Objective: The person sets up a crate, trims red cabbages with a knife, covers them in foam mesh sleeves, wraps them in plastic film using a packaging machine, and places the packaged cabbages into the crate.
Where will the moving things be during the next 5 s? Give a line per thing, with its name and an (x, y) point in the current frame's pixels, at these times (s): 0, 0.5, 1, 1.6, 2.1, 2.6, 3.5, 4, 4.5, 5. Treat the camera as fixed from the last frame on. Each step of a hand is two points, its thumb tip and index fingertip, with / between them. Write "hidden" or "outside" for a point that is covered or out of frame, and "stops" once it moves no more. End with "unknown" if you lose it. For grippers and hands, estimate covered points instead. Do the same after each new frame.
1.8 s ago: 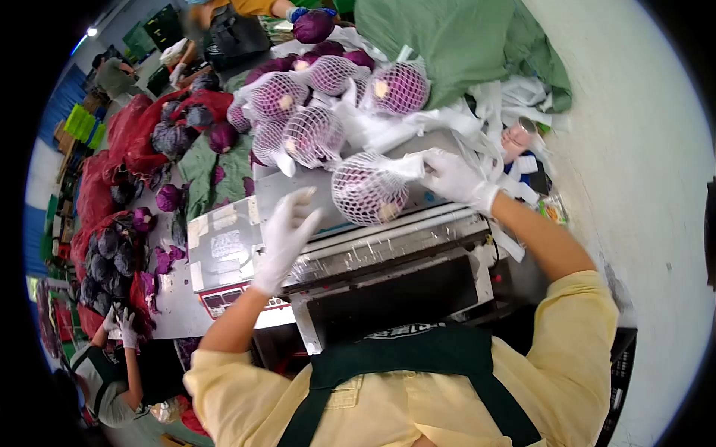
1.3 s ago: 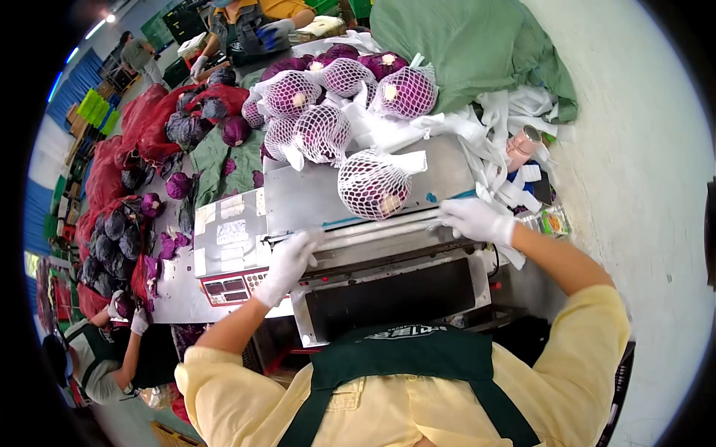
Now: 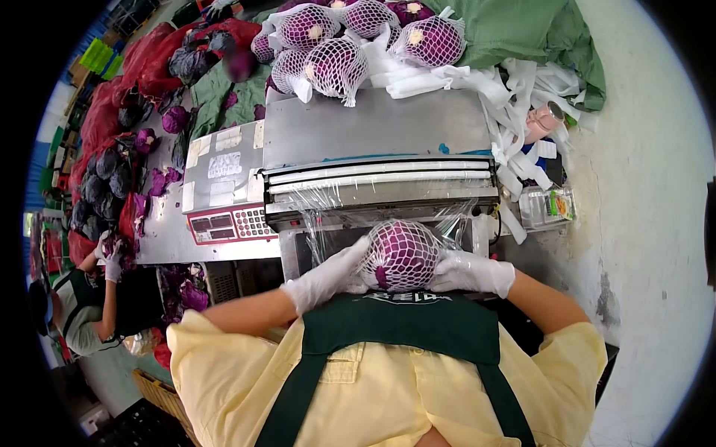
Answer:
red cabbage in white foam mesh: (399, 256) (402, 267) (398, 284) (380, 339) (574, 422) (568, 370) hidden hidden hidden hidden
red cabbage in white foam mesh: (336, 68) (336, 68) (336, 68) (336, 68) (336, 68) (336, 68) (333, 63) (387, 103) (392, 127) (392, 127)
clear plastic wrapping film: (386, 218) (395, 269) (388, 190) (388, 190) (388, 190) (388, 190) (388, 190) (388, 190) (388, 190) (390, 182)
left hand: (368, 253)/(370, 255) (294, 276)/(305, 291) (378, 291)/(382, 286) (404, 278)/(417, 252) (489, 295)/(491, 282) (473, 305)/(472, 297) (321, 46)/(323, 47) (364, 79)/(366, 84) (324, 137)/(325, 114) (326, 187)/(333, 185)
right hand: (441, 267)/(426, 264) (485, 259)/(480, 282) (415, 281)/(399, 279) (431, 341)/(411, 287) (592, 439)/(593, 421) (580, 389)/(568, 374) (343, 56)/(355, 40) (398, 73)/(392, 81) (452, 140)/(448, 120) (455, 178)/(458, 174)

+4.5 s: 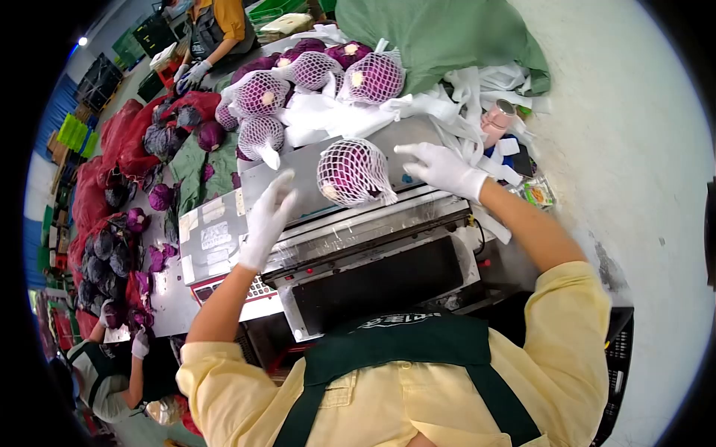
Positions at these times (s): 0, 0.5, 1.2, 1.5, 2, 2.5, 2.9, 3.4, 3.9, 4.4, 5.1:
red cabbage in white foam mesh: (352, 172) (352, 172) (345, 158) (381, 258) (381, 288) (401, 323) (401, 323) (344, 381) (591, 423) (588, 390) hidden
clear plastic wrapping film: (364, 232) (363, 221) (356, 178) (365, 232) (369, 273) (392, 331) (365, 228) stops
left hand: (294, 195)/(290, 174) (306, 240)/(312, 237) (331, 157)/(320, 136) (347, 227)/(373, 250) (342, 327)/(337, 318) (325, 344)/(333, 352) (387, 333)/(387, 320) (341, 345)/(362, 330) (504, 359)/(512, 335) (482, 355)/(488, 348) (321, 134)/(324, 122)
right hand: (408, 169)/(400, 150) (419, 203)/(422, 198) (364, 167)/(356, 131) (419, 272)/(390, 244) (431, 275)/(421, 267) (456, 293)/(461, 312) (403, 312)/(391, 309) (381, 355)/(367, 331) (620, 433)/(619, 409) (603, 387)/(594, 383) (505, 138)/(496, 131)

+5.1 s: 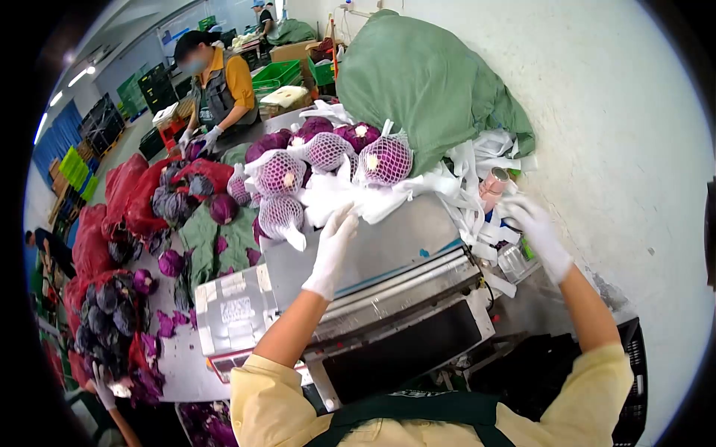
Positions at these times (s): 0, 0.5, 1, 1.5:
red cabbage in white foam mesh: (385, 160) (388, 160) (395, 145) (372, 251)
left hand: (353, 217)/(352, 205) (363, 150)/(362, 153) (348, 126)/(353, 134) (336, 231)/(345, 232)
right hand: (509, 208)/(501, 203) (391, 159)/(398, 140) (416, 144)/(418, 119) (376, 211)/(368, 218)

